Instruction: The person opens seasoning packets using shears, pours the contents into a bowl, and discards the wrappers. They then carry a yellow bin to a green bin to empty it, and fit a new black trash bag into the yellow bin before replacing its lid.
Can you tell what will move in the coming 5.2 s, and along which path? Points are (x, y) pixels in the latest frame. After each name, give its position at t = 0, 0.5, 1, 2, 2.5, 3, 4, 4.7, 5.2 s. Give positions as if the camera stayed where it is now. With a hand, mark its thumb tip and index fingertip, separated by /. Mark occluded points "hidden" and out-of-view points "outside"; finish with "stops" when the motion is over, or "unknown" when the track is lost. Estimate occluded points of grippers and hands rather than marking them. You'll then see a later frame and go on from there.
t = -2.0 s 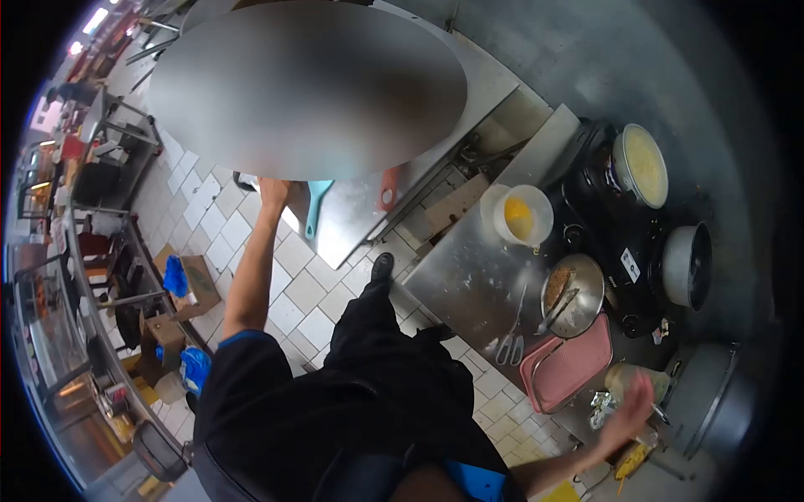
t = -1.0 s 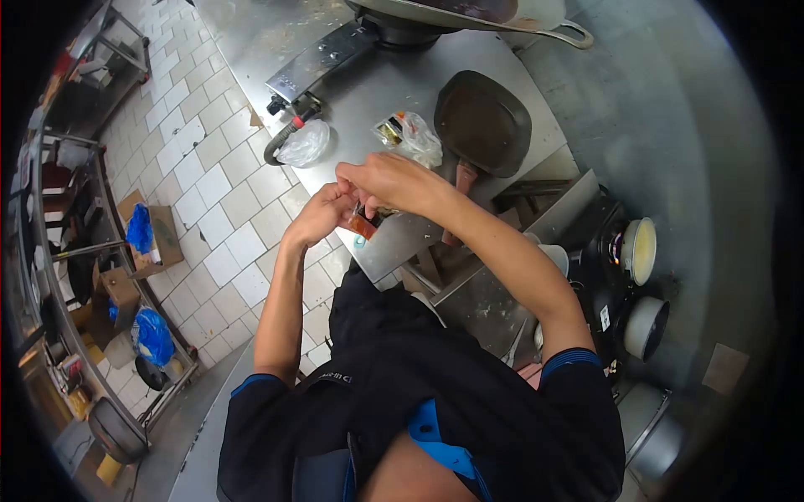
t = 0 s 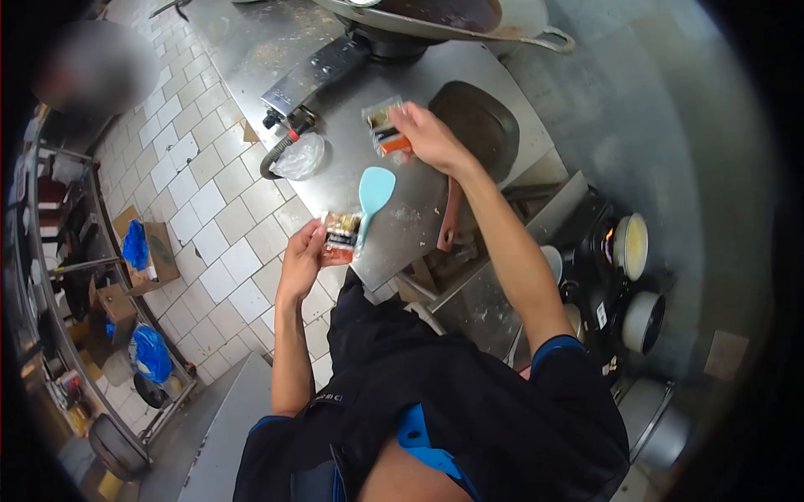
seasoning packets: (338, 238) (471, 264) (498, 328) (498, 330) (513, 329) (524, 343) (537, 342) (528, 340) (524, 320)
left hand: (323, 222)/(339, 223) (469, 252)/(479, 255) (500, 325)/(511, 319) (496, 336)/(500, 325) (523, 326)/(525, 327) (533, 327)/(528, 329) (542, 339)/(542, 335) (525, 350)/(537, 334) (524, 331)/(527, 321)
right hand: (393, 104)/(399, 121) (489, 257)/(493, 248) (501, 328)/(509, 320) (498, 336)/(514, 327) (501, 333)/(514, 321) (536, 343)/(542, 337) (557, 343)/(551, 335) (542, 338)/(549, 329) (509, 379)/(517, 376)

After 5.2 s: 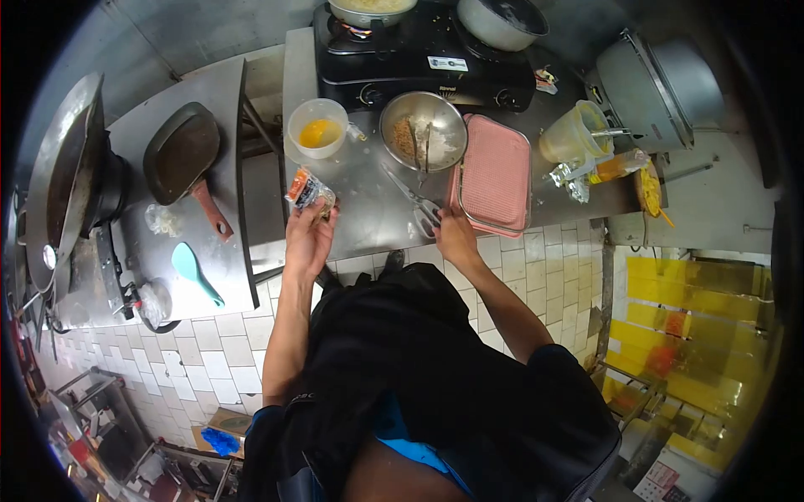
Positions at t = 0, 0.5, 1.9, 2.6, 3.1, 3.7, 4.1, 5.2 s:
seasoning packets: (309, 193) (297, 191) (332, 181) (336, 147) (301, 113) (301, 105) (269, 116) (448, 134)
grey kitchen shears: (420, 207) (384, 216) (392, 228) (377, 185) (332, 132) (324, 115) (371, 167) (375, 194)
left hand: (321, 199)/(319, 187) (308, 190)/(293, 179) (352, 186)/(339, 170) (351, 156)/(349, 143) (311, 118)/(315, 107) (312, 113)/(316, 106) (279, 127)/(281, 112) (433, 138)/(437, 130)
right hand: (438, 219)/(441, 206) (394, 243)/(397, 239) (393, 254)/(424, 248) (368, 200)/(402, 208) (322, 147)/(355, 157) (314, 129)/(347, 146) (363, 183)/(391, 184) (464, 135)/(454, 136)

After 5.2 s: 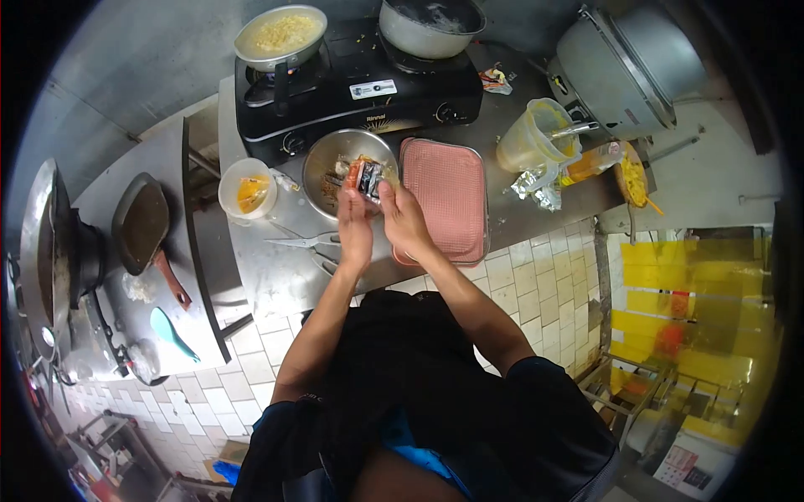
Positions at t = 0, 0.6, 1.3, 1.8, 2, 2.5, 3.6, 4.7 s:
seasoning packets: (367, 178) (356, 170) (356, 165) (379, 155) (479, 207) (568, 236) (536, 385) (659, 338)
empty foil wrapper: (538, 188) (538, 188) (538, 188) (538, 188) (538, 188) (538, 188) hidden (678, 289)
left hand: (351, 187)/(359, 173) (357, 248)/(354, 225) (269, 276)/(271, 267) (290, 270)/(294, 262) (338, 273)/(342, 265) (548, 223)/(548, 185) (614, 234)/(615, 226) (678, 288)/(676, 287)
right hand: (380, 180)/(375, 179) (373, 180)/(365, 170) (359, 169)/(364, 168) (369, 148)/(383, 161) (454, 191)/(471, 200) (567, 229)/(564, 236) (539, 383)/(533, 388) (660, 335)/(657, 336)

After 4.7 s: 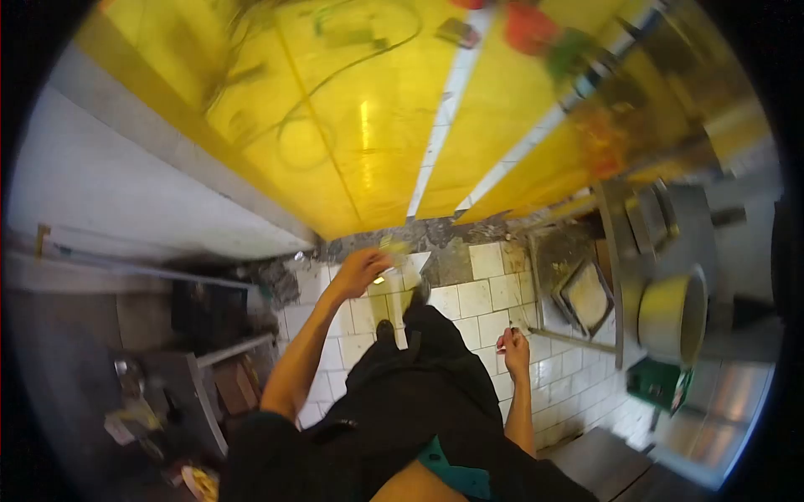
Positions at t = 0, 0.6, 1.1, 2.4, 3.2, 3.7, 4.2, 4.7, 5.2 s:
seasoning packets: (509, 336) hidden hidden hidden (509, 443) (582, 477) (631, 461) (676, 424) (687, 401)
empty foil wrapper: (393, 252) (308, 37) (378, 57) (486, 373) (533, 440) (587, 477) (631, 456) (678, 424) (688, 398)
left hand: (388, 261)/(385, 260) (308, 59)/(314, 51) (378, 62)/(376, 68) (491, 368)/(490, 368) (542, 436)/(539, 432) (588, 471)/(591, 475) (617, 371)/(625, 360) (656, 385)/(650, 385) (675, 377)/(670, 377)
right hand: (506, 324)/(501, 332) (511, 85)/(516, 78) (570, 106)/(573, 111) (388, 307)/(376, 315) (517, 453)/(519, 438) (585, 479)/(593, 468) (633, 459)/(635, 457) (680, 423)/(678, 423) (687, 400)/(686, 403)

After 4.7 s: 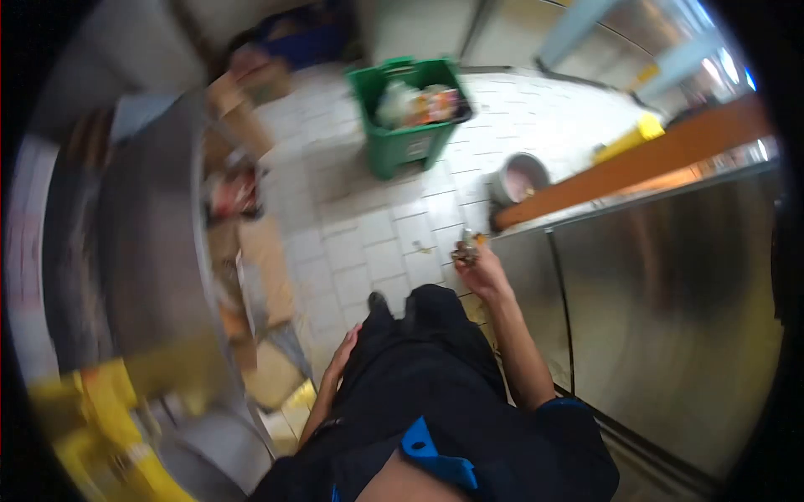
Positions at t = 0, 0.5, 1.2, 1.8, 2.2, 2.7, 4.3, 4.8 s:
seasoning packets: (466, 252) (451, 89) hidden hidden hidden hidden hidden hidden
empty foil wrapper: (467, 245) (445, 87) hidden hidden hidden hidden hidden hidden
left hand: (357, 332)/(361, 330) (368, 203)/(369, 213) (463, 77)/(463, 85) (501, 56)/(496, 54) (580, 57)/(577, 54) (617, 83)/(614, 83) (645, 88)/(643, 89) (655, 89)/(653, 89)
right hand: (469, 233)/(467, 236) (448, 91)/(454, 90) (540, 134)/(549, 146) (572, 124)/(571, 142) (577, 124)/(574, 141) (640, 145)/(633, 150) (645, 98)/(642, 99) (663, 108)/(662, 111)

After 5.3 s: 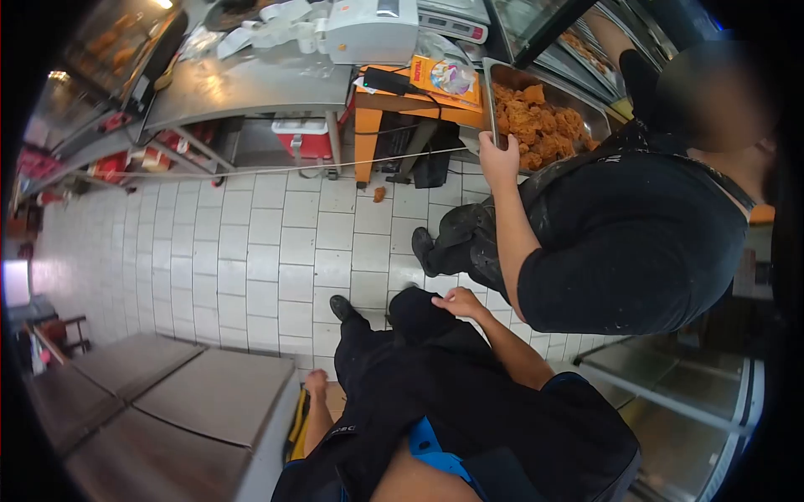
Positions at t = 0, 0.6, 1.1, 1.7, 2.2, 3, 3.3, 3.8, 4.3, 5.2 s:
black trash bag: (431, 166) (421, 167) (417, 174) (419, 174) (416, 175) (417, 180) (415, 178) (426, 164) (401, 195) (401, 195)
piece of fried chicken: (379, 193) (379, 193) (379, 193) (379, 193) (379, 193) hidden hidden (411, 198) (432, 187) hidden
left hand: (321, 352)/(321, 355) (354, 211)/(354, 207) (420, 194)/(414, 173) (417, 194)/(413, 192) (416, 195)/(419, 189) (398, 174)/(397, 161) (399, 160)/(398, 142) (409, 202)/(422, 193) (420, 195)/(429, 179) (411, 194)/(417, 190)
right hand: (434, 301)/(447, 301) (416, 182)/(432, 180) (418, 182)/(425, 183) (419, 183)/(427, 185) (421, 181)/(425, 187) (425, 185)/(431, 188) (424, 185)/(428, 188) (426, 188)/(432, 186) (443, 187)/(444, 181) (468, 164)/(476, 169)

